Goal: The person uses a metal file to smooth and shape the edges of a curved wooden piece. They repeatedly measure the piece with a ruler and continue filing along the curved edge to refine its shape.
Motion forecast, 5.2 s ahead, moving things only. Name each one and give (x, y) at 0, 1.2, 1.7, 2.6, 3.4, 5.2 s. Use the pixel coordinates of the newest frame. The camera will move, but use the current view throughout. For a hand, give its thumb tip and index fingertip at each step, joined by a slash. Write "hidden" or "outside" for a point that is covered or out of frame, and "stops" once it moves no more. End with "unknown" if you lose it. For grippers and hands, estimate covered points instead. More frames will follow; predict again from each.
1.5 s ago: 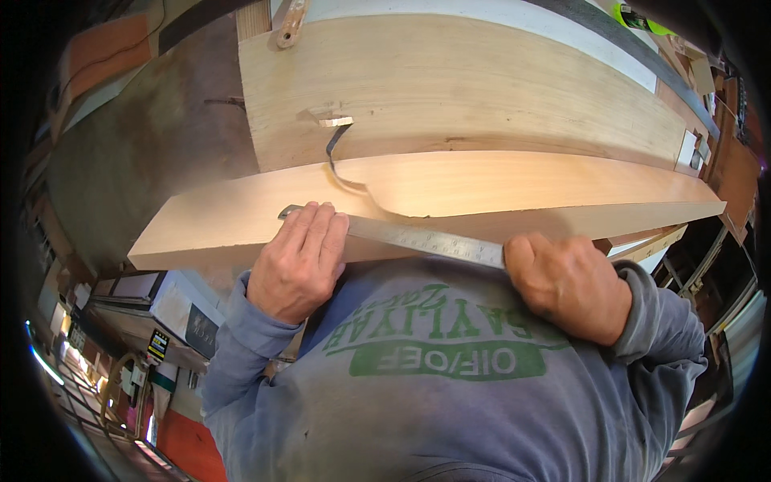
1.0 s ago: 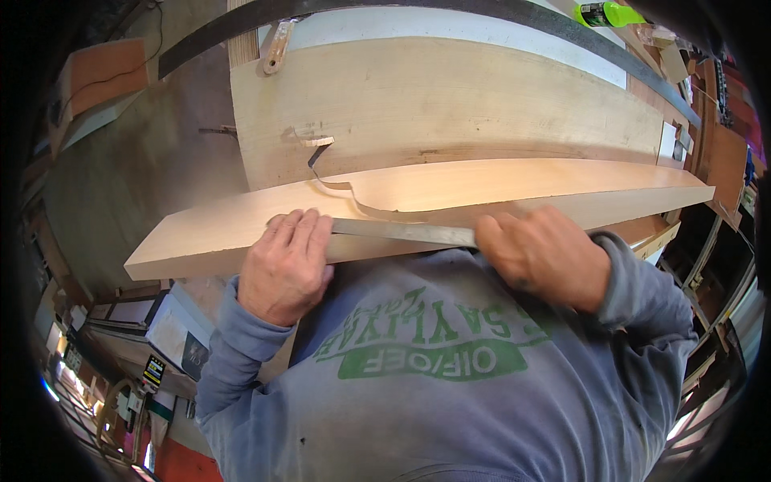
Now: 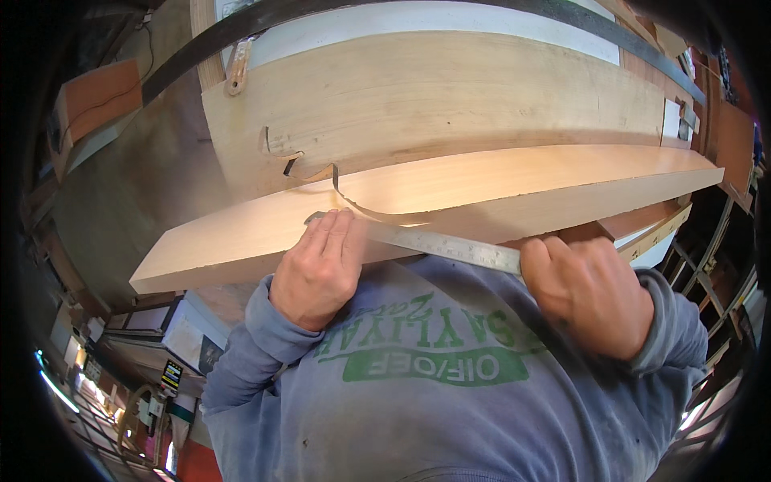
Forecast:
long steel ruler: (436, 245) (570, 209) (709, 154) (539, 223) (487, 229) (542, 224)
left hand: (352, 248)/(354, 218) (368, 217)/(342, 171) (399, 217)/(362, 195) (355, 245)/(317, 215) (380, 237)/(386, 212) (430, 243)/(442, 205)
right hand: (544, 275)/(552, 270) (644, 270)/(641, 265) (702, 245)/(696, 236) (633, 240)/(620, 230) (599, 242)/(609, 243) (620, 234)/(632, 235)

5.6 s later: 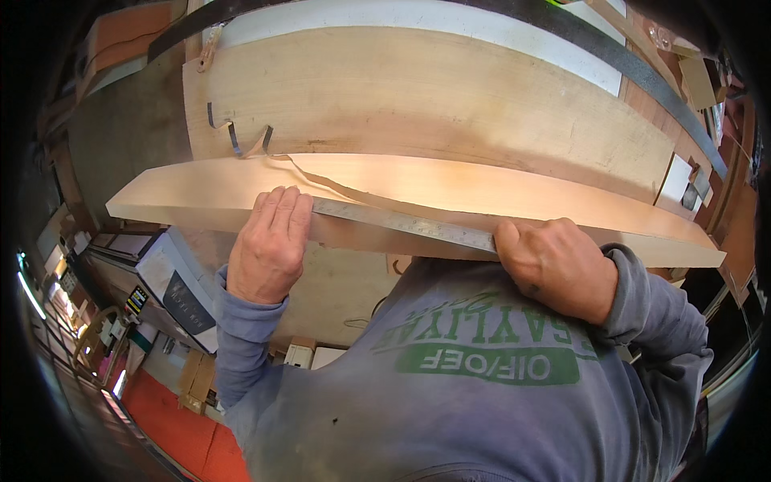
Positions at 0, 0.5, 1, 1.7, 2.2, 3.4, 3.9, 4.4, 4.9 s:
long steel ruler: (404, 223) (418, 228) (456, 241) (499, 247) (502, 257) (529, 241) (544, 232) (513, 243) (514, 230)
left hand: (299, 225)/(303, 195) (306, 242)/(321, 195) (356, 247)/(360, 198) (402, 231)/(405, 203) (399, 230)/(406, 200) (430, 234)/(440, 203) (432, 253)/(456, 189) (404, 232)/(421, 189) (400, 227)/(413, 208)
right hand: (514, 253)/(523, 253) (521, 270)/(539, 274) (560, 281)/(573, 286) (589, 292)/(601, 296) (591, 305)/(605, 308) (607, 279)/(615, 274) (620, 283)/(630, 275) (594, 297)/(604, 300) (594, 266)/(600, 264)

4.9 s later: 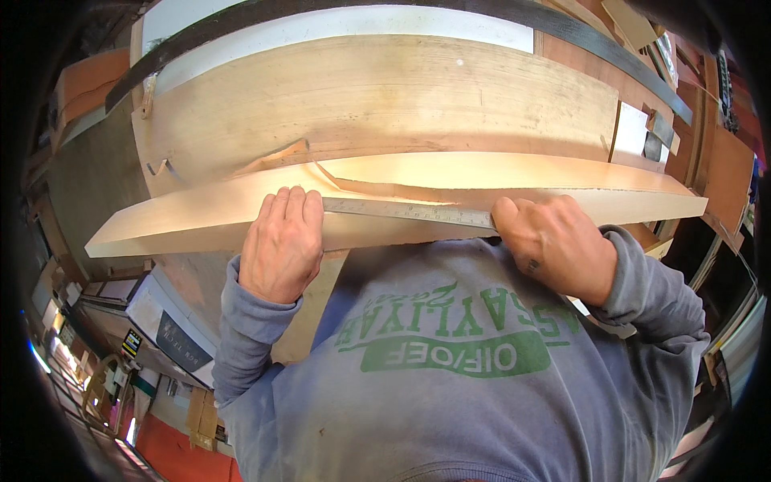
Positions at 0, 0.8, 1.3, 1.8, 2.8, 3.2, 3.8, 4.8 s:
long steel ruler: (407, 211) (469, 211) (503, 205) (497, 216) (500, 209) (528, 227) (520, 215) (541, 202)
left hand: (304, 229)/(308, 209) (382, 246)/(381, 190) (400, 233)/(401, 185) (386, 218)/(390, 191) (393, 224)/(405, 185) (418, 222)/(431, 192) (417, 224)/(426, 193) (448, 213)/(455, 191)
right hand: (517, 234)/(521, 230) (572, 262)/(571, 242) (597, 237)/(599, 228) (593, 242)/(601, 237) (585, 228)/(594, 225) (612, 250)/(624, 253) (600, 238)/(610, 233) (604, 220)/(609, 212)

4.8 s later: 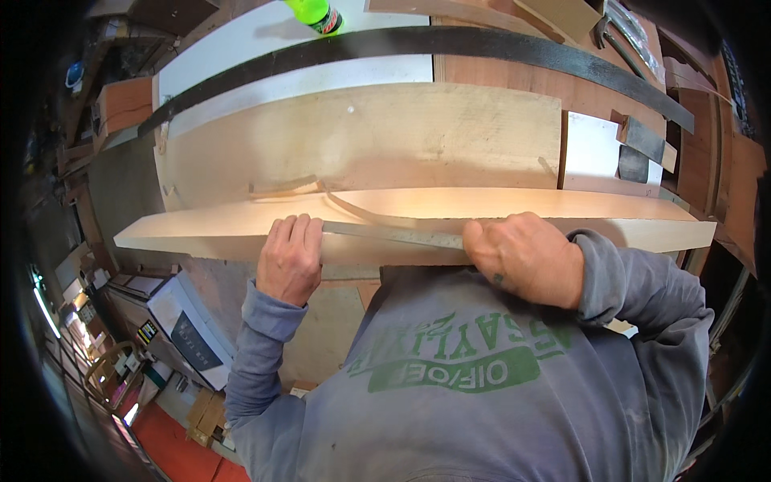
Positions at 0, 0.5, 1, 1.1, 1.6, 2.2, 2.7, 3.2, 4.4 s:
long steel ruler: (394, 234) (445, 246) (471, 245) (485, 246) (481, 232) (523, 247) (537, 237) (531, 236) (577, 234)
left hand: (315, 242)/(316, 224) (356, 246)/(358, 224) (373, 255)/(381, 222) (391, 248)/(399, 215) (388, 242)/(393, 217) (428, 260)/(440, 209) (431, 237)/(439, 213) (436, 243)/(440, 222) (487, 248)/(498, 215)
right hand: (488, 255)/(494, 245) (546, 277)/(554, 266) (570, 280)/(577, 271) (581, 282)/(591, 274) (567, 253)/(576, 244) (608, 293)/(616, 291) (622, 259)/(628, 256) (610, 248)/(619, 242) (640, 244)/(646, 244)

